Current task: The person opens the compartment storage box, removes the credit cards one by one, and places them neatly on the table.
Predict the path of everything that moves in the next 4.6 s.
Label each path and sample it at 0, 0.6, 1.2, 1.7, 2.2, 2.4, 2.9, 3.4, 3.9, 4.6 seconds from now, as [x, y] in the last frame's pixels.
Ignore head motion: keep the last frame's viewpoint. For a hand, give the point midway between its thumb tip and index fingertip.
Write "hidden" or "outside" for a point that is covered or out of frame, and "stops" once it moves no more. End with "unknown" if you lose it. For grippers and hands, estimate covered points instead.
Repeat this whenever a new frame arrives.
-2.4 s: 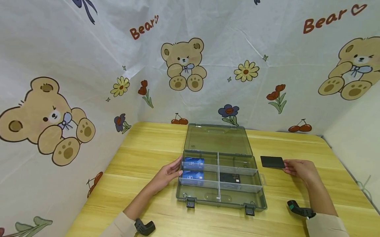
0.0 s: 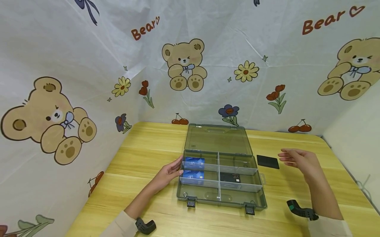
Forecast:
right hand: [287, 150] [275, 150] [264, 158] [255, 167] [247, 171] [246, 173] [246, 171] [244, 172] [242, 172] [239, 172]

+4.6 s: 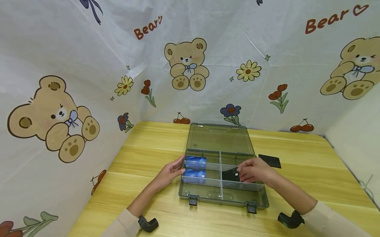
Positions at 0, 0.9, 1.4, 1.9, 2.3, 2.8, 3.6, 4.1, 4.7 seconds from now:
black card with chip: [232, 174] [232, 173] [235, 171] [239, 167] [245, 165] [251, 161] [264, 155] [268, 154] [276, 153]
right hand: [241, 171] [242, 169] [246, 165] [251, 160] [257, 158] [263, 156] [278, 151] [284, 151] [290, 150]

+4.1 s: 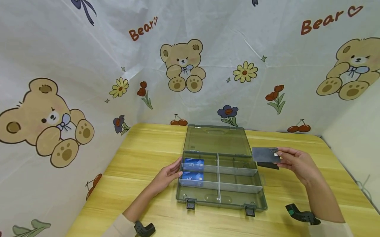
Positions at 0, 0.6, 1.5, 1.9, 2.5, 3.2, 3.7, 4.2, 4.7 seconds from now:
black card with chip: [266, 155] [273, 154] [282, 154] [284, 155] [291, 159] [294, 163] hidden hidden hidden
right hand: [281, 152] [288, 151] [296, 153] [297, 155] [305, 160] [309, 163] unknown

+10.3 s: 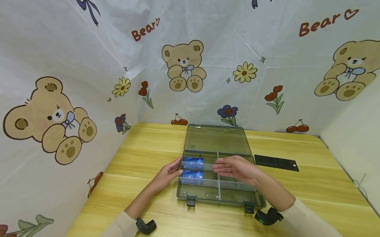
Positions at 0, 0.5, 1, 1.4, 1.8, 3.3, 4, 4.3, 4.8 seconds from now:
right hand: [221, 162] [214, 163] [209, 165] [207, 166] [207, 166] [203, 168] [198, 168] stops

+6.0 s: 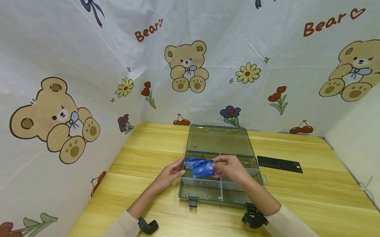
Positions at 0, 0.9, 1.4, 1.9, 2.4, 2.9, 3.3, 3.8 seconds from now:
blue VIP card: [204, 169] [217, 170] [229, 172] [241, 175] [252, 174] [265, 171] [274, 168] [283, 167]
right hand: [214, 164] [229, 165] [242, 167] [254, 172] [266, 173] [280, 171] [291, 169] [300, 169]

